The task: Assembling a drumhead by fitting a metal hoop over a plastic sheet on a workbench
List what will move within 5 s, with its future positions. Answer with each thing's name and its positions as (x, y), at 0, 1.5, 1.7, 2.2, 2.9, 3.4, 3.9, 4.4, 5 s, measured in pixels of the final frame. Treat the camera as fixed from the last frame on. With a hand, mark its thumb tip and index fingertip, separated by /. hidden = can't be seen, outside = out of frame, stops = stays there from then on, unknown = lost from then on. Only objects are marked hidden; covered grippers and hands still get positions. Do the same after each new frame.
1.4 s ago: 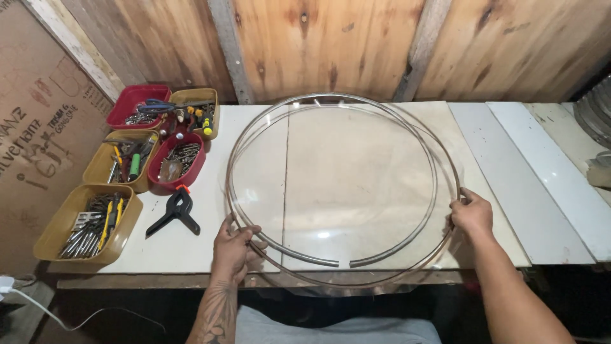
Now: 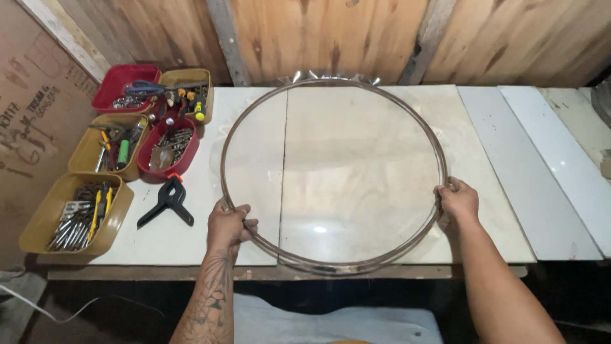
left hand: (246, 211)/(230, 200) (303, 271)/(306, 277) (302, 272)/(306, 276) (326, 283)/(328, 277) (333, 265)/(330, 271) (330, 261)/(327, 274) (330, 260)/(328, 272) (308, 253)/(306, 273) (333, 263)/(326, 280)
right hand: (436, 188)/(446, 180) (368, 267)/(369, 274) (368, 264)/(367, 273) (368, 262)/(368, 272) (356, 265)/(358, 277) (349, 265)/(345, 273) (350, 262)/(357, 280) (350, 258)/(357, 277) (345, 259)/(353, 278)

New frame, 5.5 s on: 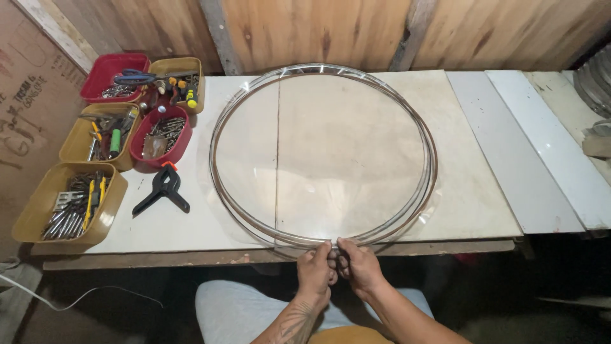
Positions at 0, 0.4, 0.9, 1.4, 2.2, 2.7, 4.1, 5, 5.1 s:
brown wire hoop: (326, 159) (327, 158) (326, 166) (333, 148) (312, 88) (327, 154) (325, 150) (329, 151) (330, 149)
clear plastic sheet: (324, 161) (325, 159) (325, 164) (333, 157) (321, 134) (325, 156) stops
left hand: (327, 242)/(330, 257) (327, 241)/(327, 254) (320, 247)/(321, 261) (324, 243)/(322, 257) (317, 236)/(313, 253) (308, 231)/(307, 238) (310, 226)/(310, 235) (320, 225)/(321, 233) (320, 224)/(321, 232)
right hand: (340, 239)/(346, 254) (350, 237)/(347, 254) (433, 164)/(427, 173) (449, 152)/(447, 150) (448, 145)/(445, 141) (425, 165)/(422, 169) (423, 169)/(437, 164) (375, 225)/(379, 244) (376, 222)/(380, 238)

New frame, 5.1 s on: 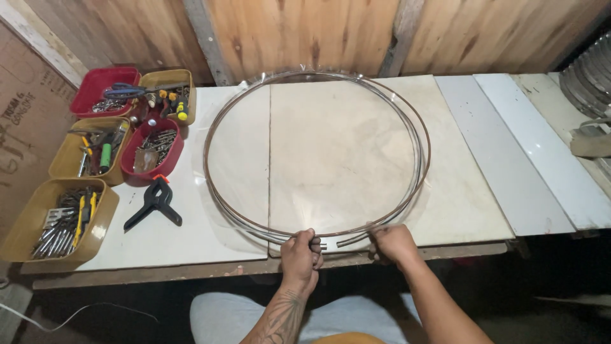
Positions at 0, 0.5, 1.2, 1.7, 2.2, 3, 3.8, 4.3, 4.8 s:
brown wire hoop: (319, 157) (320, 156) (317, 164) (322, 168) (313, 167) (315, 166) (314, 168) (306, 163) (310, 164)
silver split metal ring: (314, 160) (315, 160) (304, 164) (306, 168) (306, 170) (304, 167) (305, 167) (301, 166) (300, 164)
left hand: (311, 232)/(312, 240) (311, 229)/(313, 236) (301, 244)/(301, 255) (312, 248)/(313, 262) (299, 249)/(299, 262) (297, 251)/(294, 263) (297, 249)/(296, 258) (291, 244)/(286, 261) (291, 242)/(288, 255)
right hand: (367, 228)/(371, 244) (375, 223)/(376, 225) (346, 246)/(349, 239) (342, 250)/(345, 251) (342, 252)/(346, 248) (339, 263)/(344, 246) (348, 250)/(340, 247) (357, 249)/(337, 253) (403, 203)/(405, 199)

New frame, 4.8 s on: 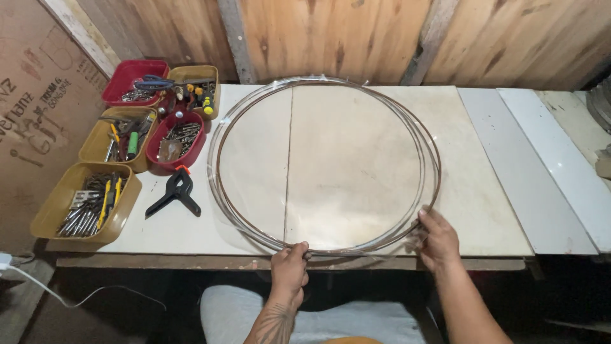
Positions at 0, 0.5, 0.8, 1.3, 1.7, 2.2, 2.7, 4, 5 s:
brown wire hoop: (328, 166) (317, 146) (314, 151) (336, 167) (336, 167) (335, 165) (335, 164) stops
clear plastic sheet: (326, 168) (317, 161) (315, 164) (334, 169) (334, 169) (334, 168) (333, 167) (334, 166) (338, 165)
silver split metal ring: (318, 166) (309, 165) (309, 165) (335, 170) (336, 170) (335, 168) (334, 167) (334, 163) (339, 162)
left hand: (304, 243)/(301, 255) (298, 227)/(298, 243) (301, 241)/(296, 256) (311, 241)/(312, 254) (309, 240)/(307, 249) (310, 241)/(310, 252) (310, 243)/(306, 255) (318, 241)/(315, 246) (301, 259)/(305, 251)
right hand: (419, 212)/(422, 209) (406, 215)/(408, 210) (406, 200)/(409, 193) (416, 213)/(421, 214) (425, 213)/(423, 219) (394, 246)/(397, 242) (333, 260)/(334, 252) (343, 267)/(340, 269) (343, 247)/(346, 250)

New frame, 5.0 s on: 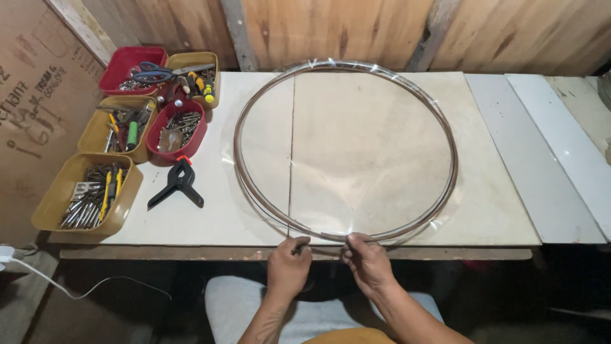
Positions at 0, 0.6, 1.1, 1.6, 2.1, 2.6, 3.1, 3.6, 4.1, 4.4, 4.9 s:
brown wire hoop: (346, 153) (347, 153) (347, 154) (345, 153) (353, 155) (349, 158) (350, 157) (349, 156) (369, 142) (366, 149) (356, 131)
clear plastic sheet: (345, 155) (346, 156) (346, 156) (344, 155) (349, 156) (348, 159) (348, 158) (348, 157) (356, 152) (358, 153) (352, 146)
left hand: (307, 249)/(311, 241) (329, 250)/(327, 229) (332, 258)/(327, 239) (335, 256)/(328, 256) (346, 253)/(353, 238) (339, 251)/(347, 237) (272, 205)/(280, 207) (289, 217)/(298, 220) (269, 204)/(263, 200) (283, 209)/(272, 202) (266, 191)/(255, 175)
right hand: (349, 237)/(353, 240) (351, 236)/(359, 245) (349, 240)/(358, 249) (349, 239)/(359, 250) (356, 236)/(364, 247) (358, 238)/(367, 245) (360, 238)/(369, 244) (358, 238)/(369, 246) (362, 231)/(362, 233) (382, 235)/(385, 240) (360, 236)/(366, 231)

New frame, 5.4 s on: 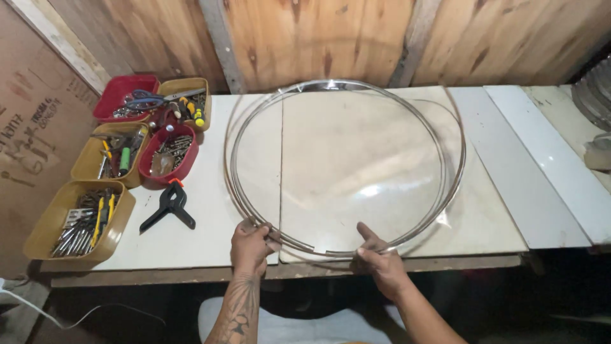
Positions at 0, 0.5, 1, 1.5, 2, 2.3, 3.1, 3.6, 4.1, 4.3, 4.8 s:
brown wire hoop: (345, 153) (341, 172) (346, 165) (402, 88) (340, 149) (342, 161) (328, 164) (322, 169) (316, 168) stops
clear plastic sheet: (342, 167) (340, 172) (344, 169) (378, 142) (343, 152) (341, 163) (327, 167) (325, 171) (319, 171) stops
left hand: (266, 228)/(258, 219) (238, 195)/(244, 196) (238, 169)/(231, 154) (236, 152)/(220, 123) (254, 199)/(240, 185) (254, 202)/(240, 192) (338, 272)/(337, 273) (331, 249)/(329, 259) (318, 249)/(313, 255) (316, 249)/(310, 256) (308, 249)/(303, 257)
right hand: (357, 247)/(356, 249) (357, 249)/(359, 224) (384, 244)/(393, 210) (423, 242)/(434, 187) (391, 230)/(396, 235) (384, 230)/(390, 235) (362, 238)/(359, 238) (351, 245)/(344, 242) (363, 262)/(367, 263) (350, 262)/(354, 245) (329, 258)/(324, 241)

